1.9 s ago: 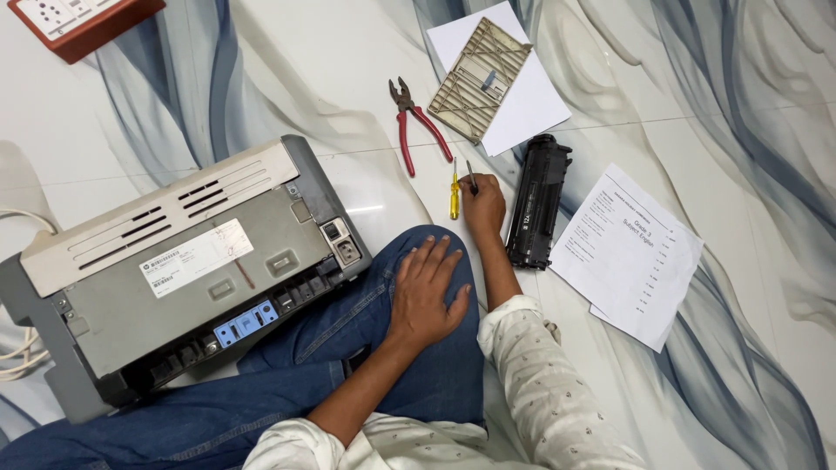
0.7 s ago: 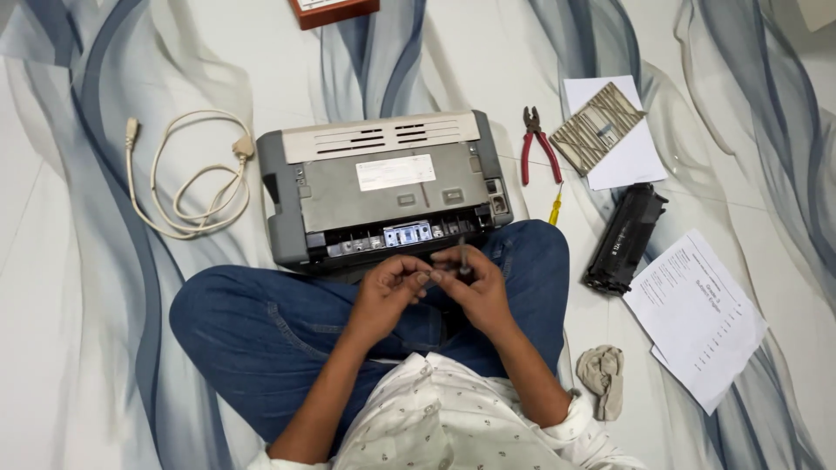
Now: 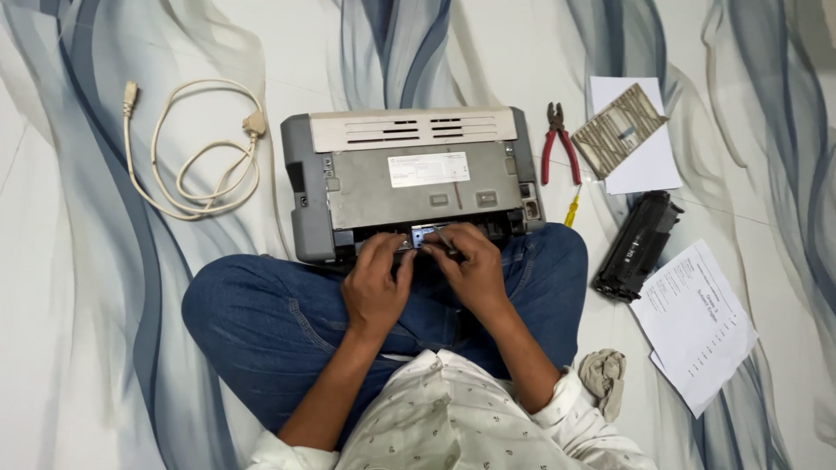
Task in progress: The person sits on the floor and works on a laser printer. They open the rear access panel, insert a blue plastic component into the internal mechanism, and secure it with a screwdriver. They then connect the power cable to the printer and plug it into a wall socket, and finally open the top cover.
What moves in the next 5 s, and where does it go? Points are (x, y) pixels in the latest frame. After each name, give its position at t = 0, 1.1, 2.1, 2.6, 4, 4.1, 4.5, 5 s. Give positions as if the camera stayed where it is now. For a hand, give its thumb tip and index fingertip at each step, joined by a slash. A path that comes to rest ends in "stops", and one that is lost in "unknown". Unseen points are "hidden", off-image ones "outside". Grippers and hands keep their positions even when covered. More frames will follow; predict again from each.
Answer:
black-handled screwdriver: (445, 244) (446, 239) (500, 249) (484, 272) (436, 242) stops
right hand: (430, 250)/(434, 235) (425, 243)/(424, 227) (499, 238)/(492, 211) (483, 282)/(494, 253) (442, 252)/(450, 238) (437, 252)/(446, 238) (439, 250)/(446, 231) (453, 243)/(462, 211)

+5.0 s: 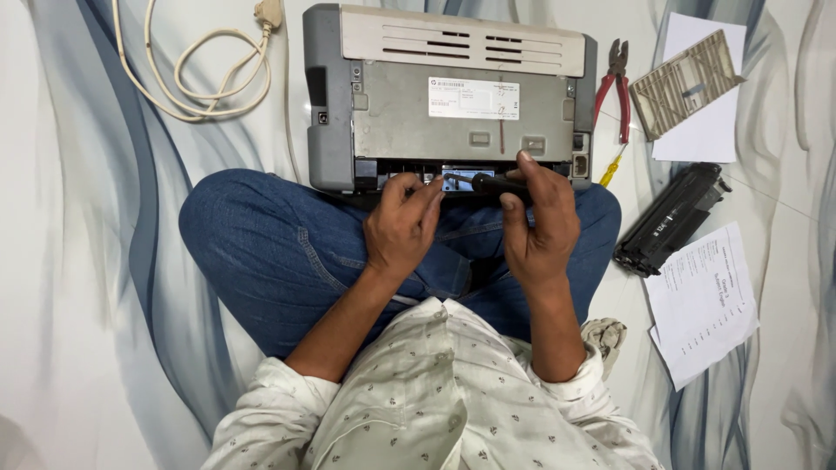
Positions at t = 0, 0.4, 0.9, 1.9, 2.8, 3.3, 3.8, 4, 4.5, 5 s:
black-handled screwdriver: (487, 184) (485, 178) (482, 170) (481, 168) (487, 162) (483, 165) (481, 171) (482, 174) (483, 169) (484, 167)
right hand: (501, 192)/(522, 156) (497, 190)/(504, 152) (490, 177)/(498, 133) (471, 172)/(486, 136) (476, 160)/(504, 146) (478, 151)/(498, 143) (485, 161)/(507, 156) (487, 168)/(509, 146) (493, 175)/(510, 149) (487, 163)/(506, 140)

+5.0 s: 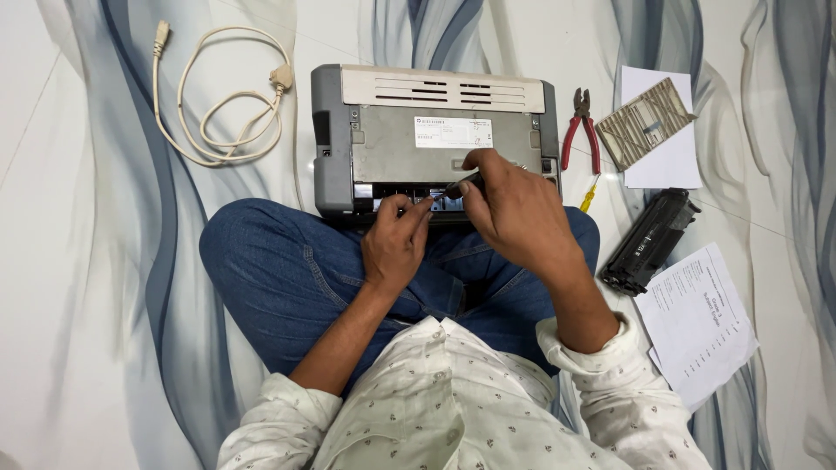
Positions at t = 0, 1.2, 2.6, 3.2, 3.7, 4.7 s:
left hand: (429, 215)/(429, 199) (434, 206)/(433, 197) (430, 209)/(433, 197) (421, 224)/(412, 196) (421, 223)/(412, 214) (418, 225)/(415, 216)
right hand: (461, 184)/(476, 166) (460, 199)/(476, 174) (456, 206)/(445, 174) (460, 196)/(470, 168) (453, 214)/(482, 198) (460, 206)/(474, 185)

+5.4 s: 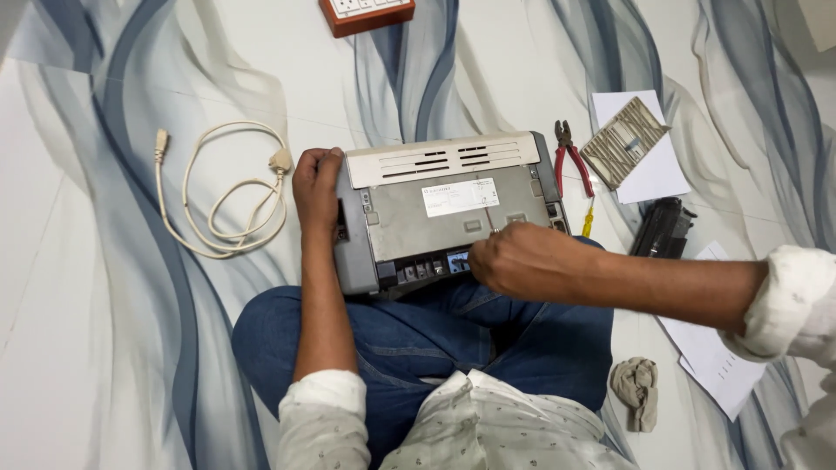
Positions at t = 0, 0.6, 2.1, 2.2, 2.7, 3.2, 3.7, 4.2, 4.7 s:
black-handled screwdriver: (473, 260) hidden hidden hidden hidden (482, 260) (474, 252) (467, 244) hidden
right hand: (493, 258)/(499, 255) (480, 259)/(486, 255) (483, 259)/(491, 259) (484, 258)/(484, 256) (480, 258)/(486, 253) (494, 270)/(482, 248) (492, 252)/(494, 245) (469, 258)/(464, 238) (481, 252)/(488, 251)

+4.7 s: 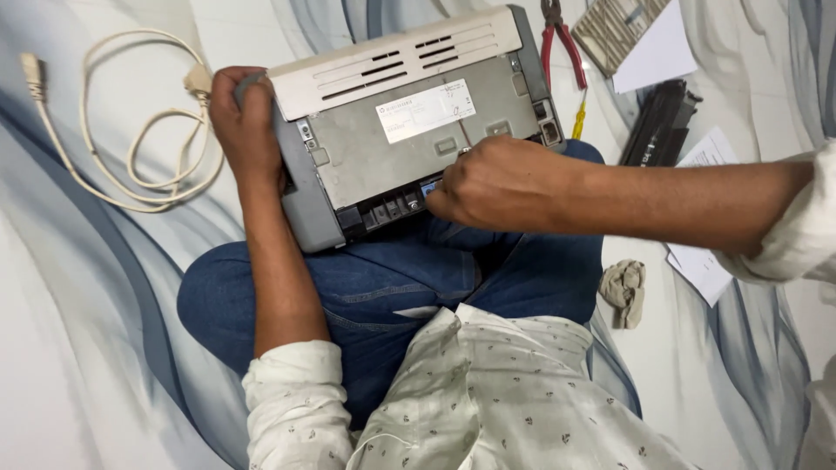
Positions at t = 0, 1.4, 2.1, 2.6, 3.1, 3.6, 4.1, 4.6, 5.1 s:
black-handled screwdriver: hidden hidden (481, 236) (540, 227) (469, 164) (432, 134) stops
beige power cable: (131, 127) (131, 127) (131, 127) (131, 127) (131, 127) (131, 127) (131, 127) (142, 123) outside
left hand: (262, 86)/(266, 79) (254, 79)/(258, 75) (267, 218)/(250, 212) (498, 289)/(487, 257) (168, 172)/(170, 171) (119, 125)/(123, 123) (85, 95)/(28, 93) (84, 154)/(80, 170) outside
right hand: (462, 188)/(471, 186) (461, 190)/(437, 177) (470, 255)/(468, 254) (520, 242)/(502, 240) (469, 204)/(478, 168) (419, 159)/(436, 119) (347, 273)/(345, 270) (330, 274)/(329, 270) (364, 294)/(360, 283)

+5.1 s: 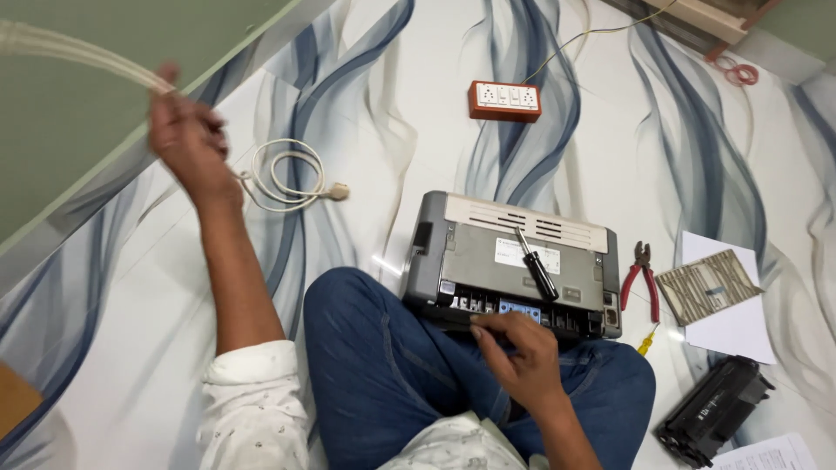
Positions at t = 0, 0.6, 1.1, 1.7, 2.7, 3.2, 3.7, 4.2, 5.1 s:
beige power cable: (255, 176) (341, 288) (406, 280) (397, 287) (415, 295) (415, 291) (424, 287) (407, 286) (403, 282)
crumpled beige cloth rag: outside outside outside outside outside (713, 457) (654, 398) (644, 377) (637, 368)
left hand: (185, 109)/(179, 79) (492, 368)/(497, 353) (636, 434)/(655, 402) (644, 436)/(648, 417) (641, 406)/(635, 395) (640, 419)/(639, 402) (637, 424)/(638, 408) (617, 397)/(617, 385) (612, 379)/(609, 377)
right hand: (478, 330)/(479, 321) (596, 309)/(575, 275) (624, 409)/(596, 417) (601, 418)/(585, 403) outside (709, 468)/(735, 452) (662, 392)/(653, 372) (647, 371)/(640, 357) (631, 371)/(636, 352)

